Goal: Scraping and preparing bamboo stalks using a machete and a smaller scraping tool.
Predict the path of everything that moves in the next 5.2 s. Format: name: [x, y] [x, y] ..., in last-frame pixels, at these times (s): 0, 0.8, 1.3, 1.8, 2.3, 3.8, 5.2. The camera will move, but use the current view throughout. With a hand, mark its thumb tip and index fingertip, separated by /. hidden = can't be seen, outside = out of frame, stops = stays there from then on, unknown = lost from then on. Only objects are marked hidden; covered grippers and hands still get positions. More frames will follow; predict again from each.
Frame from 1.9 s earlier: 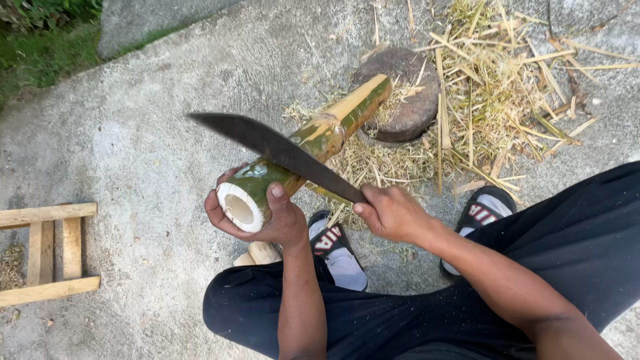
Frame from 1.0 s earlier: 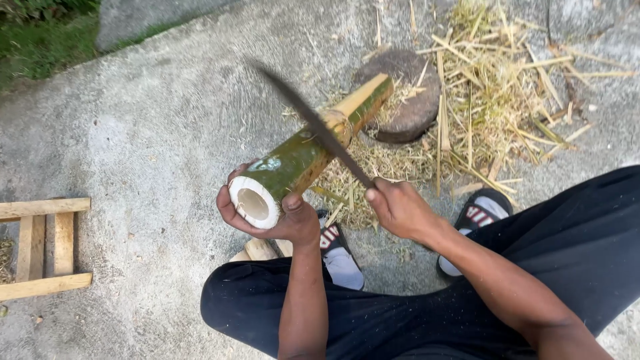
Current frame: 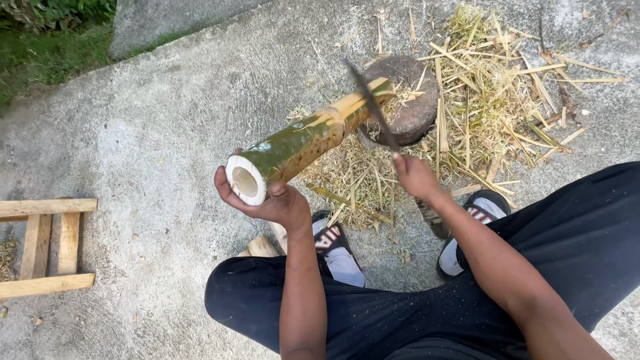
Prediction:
thick bamboo section: [309, 139] [335, 139] [336, 133] [331, 136] [332, 134] [329, 147] [327, 138]
machete with dark blade: [383, 124] [332, 143] [328, 153] [334, 148] [331, 145] [400, 107] [329, 146]
left hand: [277, 189]/[220, 171] [333, 205]/[267, 179] [325, 197]/[274, 172] [324, 200]/[273, 176] [326, 203]/[273, 176] [316, 204]/[272, 175] [310, 192]/[259, 177]
right hand: [393, 155]/[399, 174] [381, 170]/[381, 153] [381, 171]/[384, 158] [381, 159]/[386, 157] [385, 152]/[389, 152] [421, 132]/[427, 136] [381, 167]/[380, 161]

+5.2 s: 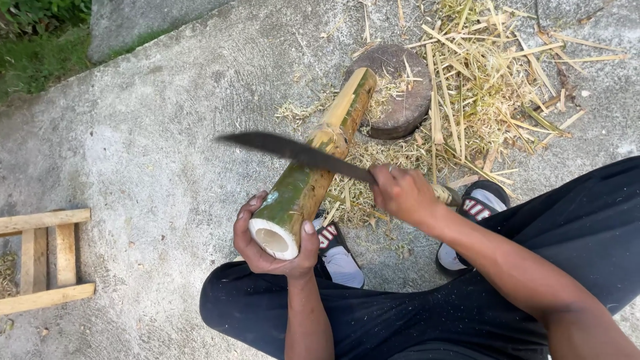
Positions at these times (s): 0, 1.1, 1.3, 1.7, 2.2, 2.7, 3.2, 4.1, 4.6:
machete with dark blade: [321, 159] [356, 129] [336, 147] [335, 153] [343, 131] [350, 133] [320, 155] [318, 163] [334, 142]
left hand: [302, 223]/[245, 213] [303, 219]/[246, 209] [310, 223]/[254, 209] [309, 231]/[253, 215] [305, 230]/[251, 208] [303, 223]/[247, 207] [297, 216]/[239, 211] [294, 212]/[238, 208] [300, 221]/[244, 211]
right hand: [378, 179]/[376, 172] [398, 160]/[400, 167] [379, 176]/[382, 179] [385, 174]/[388, 175] [383, 165]/[387, 169] [384, 165]/[385, 166] [371, 175]/[376, 173] [374, 173]/[377, 175] [378, 169]/[379, 172]

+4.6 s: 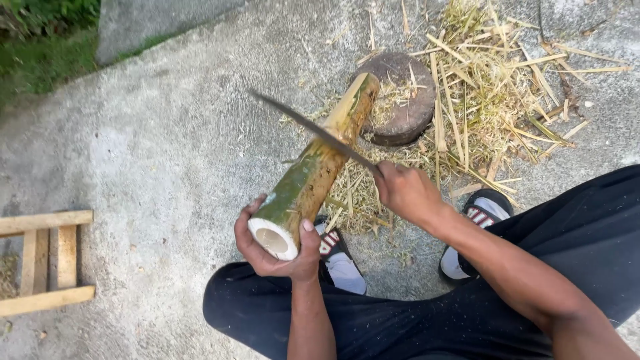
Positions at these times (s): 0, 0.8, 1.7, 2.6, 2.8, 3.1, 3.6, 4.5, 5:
machete with dark blade: [334, 143] [316, 165] [317, 166] [320, 162] [338, 136] [355, 120] [319, 165] [346, 127] [331, 150]
left hand: [301, 222]/[245, 212] [293, 218]/[235, 215] [323, 222]/[261, 209] [329, 224]/[268, 214] [328, 224]/[268, 211] [325, 224]/[266, 210] [326, 225]/[267, 208] [318, 222]/[261, 202] [326, 226]/[269, 204]
right hand: [379, 170]/[380, 172] [370, 176]/[371, 173] [367, 188]/[370, 191] [370, 173]/[376, 187] [373, 160]/[378, 176] [378, 146]/[384, 159] [366, 178]/[375, 186] [377, 155]/[381, 178] [371, 186]/[374, 195]

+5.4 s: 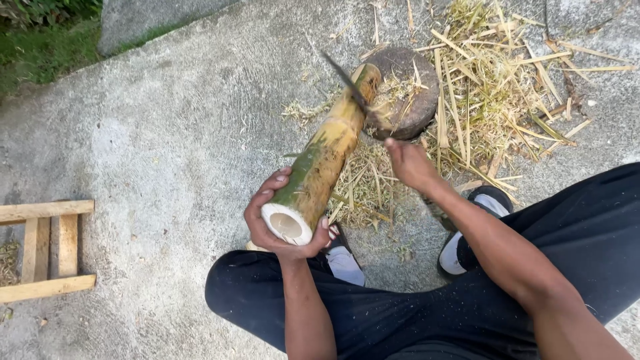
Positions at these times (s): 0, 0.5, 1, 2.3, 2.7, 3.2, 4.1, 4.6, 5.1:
machete with dark blade: [367, 111] [340, 130] [332, 150] [369, 115] [360, 120] [329, 148] [358, 119] [336, 137] [338, 125]
left hand: [324, 217]/[271, 192] [331, 221]/[278, 193] [334, 225]/[285, 196] [329, 217]/[274, 192] [328, 212]/[270, 198] [320, 208]/[260, 198] [305, 204]/[249, 197] [314, 204]/[256, 197] [314, 202]/[255, 197]
right hand: [388, 143]/[393, 170] [376, 161]/[381, 179] [373, 181]/[378, 188] [386, 145]/[391, 172] [381, 146]/[384, 168] [365, 178]/[372, 186] [383, 147]/[385, 169] [364, 173]/[371, 179] [374, 152]/[380, 174]

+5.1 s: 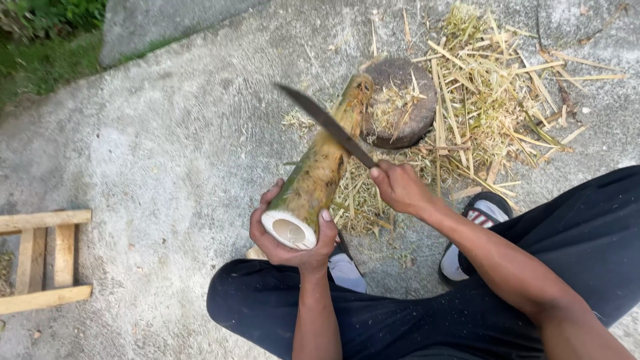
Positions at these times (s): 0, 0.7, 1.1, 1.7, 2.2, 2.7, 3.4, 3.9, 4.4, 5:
machete with dark blade: [343, 138] [330, 155] [327, 162] [375, 133] [341, 149] [323, 167] [353, 149] [338, 151] [324, 171] [342, 144]
left hand: [321, 210]/[264, 203] [318, 215]/[260, 205] [317, 213]/[262, 205] [316, 206]/[255, 194] [325, 222]/[268, 201] [326, 219]/[266, 201] [324, 217]/[265, 197] stops
right hand: [377, 165]/[383, 187] [371, 174]/[372, 192] [370, 188]/[375, 198] [397, 155]/[396, 182] [381, 182]/[382, 192] [370, 189]/[377, 197] [378, 187]/[382, 197] [378, 175]/[384, 196] [371, 189]/[378, 203] [378, 171]/[384, 192]

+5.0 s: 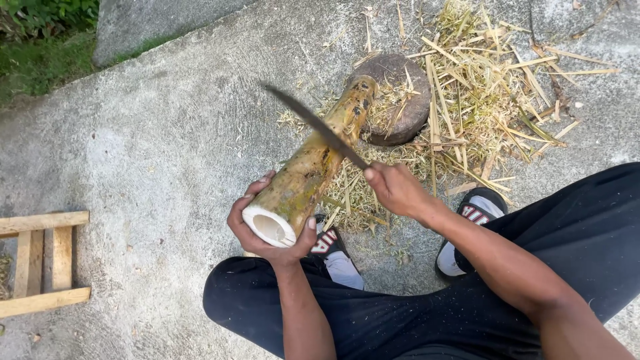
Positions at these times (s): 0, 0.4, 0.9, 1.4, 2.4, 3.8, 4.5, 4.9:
machete with dark blade: [333, 140] [344, 134] [330, 151] [356, 118] [370, 122] [356, 126] [360, 119] [329, 137]
right hand: [370, 166]/[377, 187] [377, 161]/[387, 187] [367, 187]/[374, 198] [386, 149]/[384, 167] [384, 151]/[389, 176] [378, 154]/[383, 178] [378, 150]/[381, 168] [364, 172]/[372, 188]

